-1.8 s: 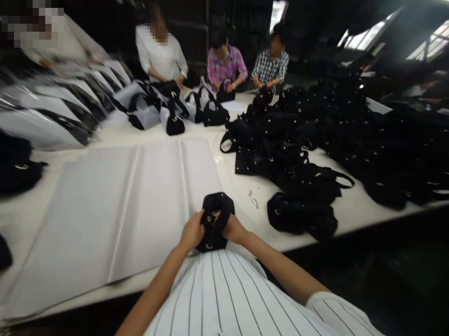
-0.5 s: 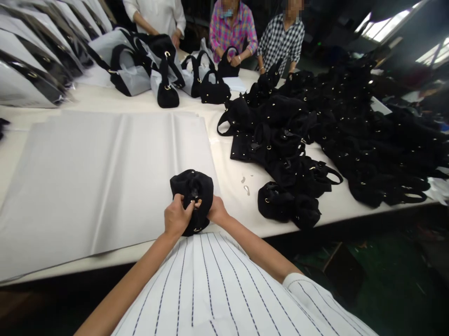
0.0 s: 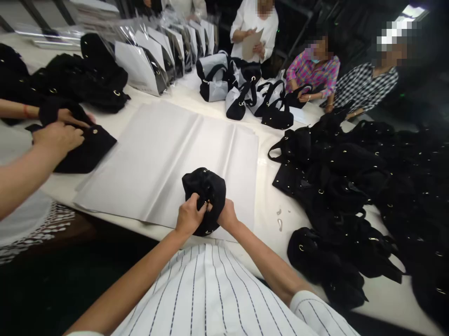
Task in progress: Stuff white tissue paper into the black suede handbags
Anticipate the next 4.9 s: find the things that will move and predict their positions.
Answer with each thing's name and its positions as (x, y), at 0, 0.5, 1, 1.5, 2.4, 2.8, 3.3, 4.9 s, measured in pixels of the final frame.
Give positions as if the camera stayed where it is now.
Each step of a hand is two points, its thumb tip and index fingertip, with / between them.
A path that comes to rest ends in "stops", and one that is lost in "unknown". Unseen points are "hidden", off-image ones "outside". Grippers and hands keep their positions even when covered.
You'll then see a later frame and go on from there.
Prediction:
small black suede handbag: (205, 200) (192, 200) (154, 154) (163, 168) (162, 169) (158, 170) (163, 170) (176, 166)
left hand: (204, 200)/(201, 199) (190, 199)/(188, 198) (154, 158)/(152, 159) (160, 170)/(160, 171) (158, 169)/(158, 170) (156, 170)/(156, 171) (162, 171)/(160, 172) (157, 178)/(166, 179)
right hand: (210, 201)/(211, 201) (193, 197)/(195, 198) (161, 156)/(163, 157) (166, 170)/(169, 170) (169, 171)/(169, 171) (167, 172)/(168, 172) (166, 172)/(167, 173) (186, 164)/(191, 165)

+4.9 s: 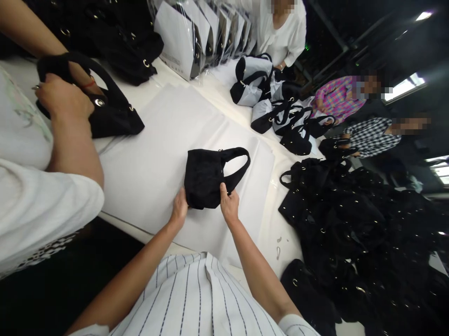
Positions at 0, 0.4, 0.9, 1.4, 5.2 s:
small black suede handbag: (206, 178) (214, 184) (234, 199) (228, 228) (287, 153)
small black suede handbag: (300, 283) (300, 283) (300, 283) (300, 283) (318, 300)
left hand: (183, 187)/(188, 186) (199, 193)/(197, 181) (205, 200)/(205, 192) (179, 160)/(190, 172) unknown
right hand: (224, 184)/(223, 181) (238, 187)/(233, 186) (267, 212)/(260, 205) (265, 243)/(269, 228) (324, 325)/(349, 324)

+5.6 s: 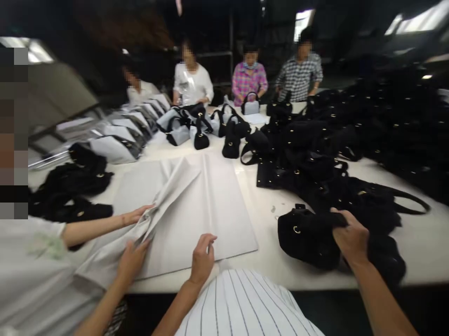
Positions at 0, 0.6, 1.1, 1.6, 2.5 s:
small black suede handbag: (310, 238) (208, 252) (202, 249) (223, 241) (252, 230)
left hand: (210, 240)/(210, 233) (209, 234)/(203, 224) (221, 246)/(213, 228) (223, 234)/(218, 225) (220, 239)/(227, 238)
right hand: (333, 209)/(332, 214) (222, 238)/(219, 244) (225, 236)/(218, 226) (243, 232)/(248, 222) (267, 210)/(262, 203)

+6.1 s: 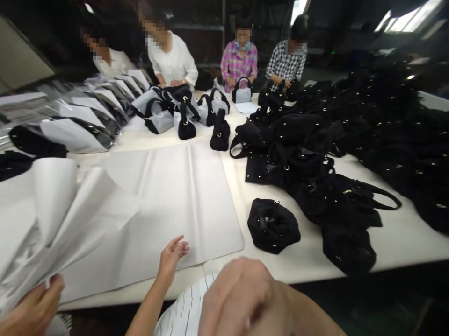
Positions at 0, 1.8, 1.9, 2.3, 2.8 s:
white tissue paper sheet: (161, 207) (180, 193) (182, 194) (184, 196) (187, 194)
left hand: (184, 242)/(182, 237) (108, 240)/(125, 227) (125, 232)/(129, 218) (139, 197)/(130, 196) unknown
right hand: (210, 317)/(199, 313) (236, 197)/(237, 198) (226, 202)/(231, 203) (241, 199)/(247, 200) (228, 197)/(231, 196)

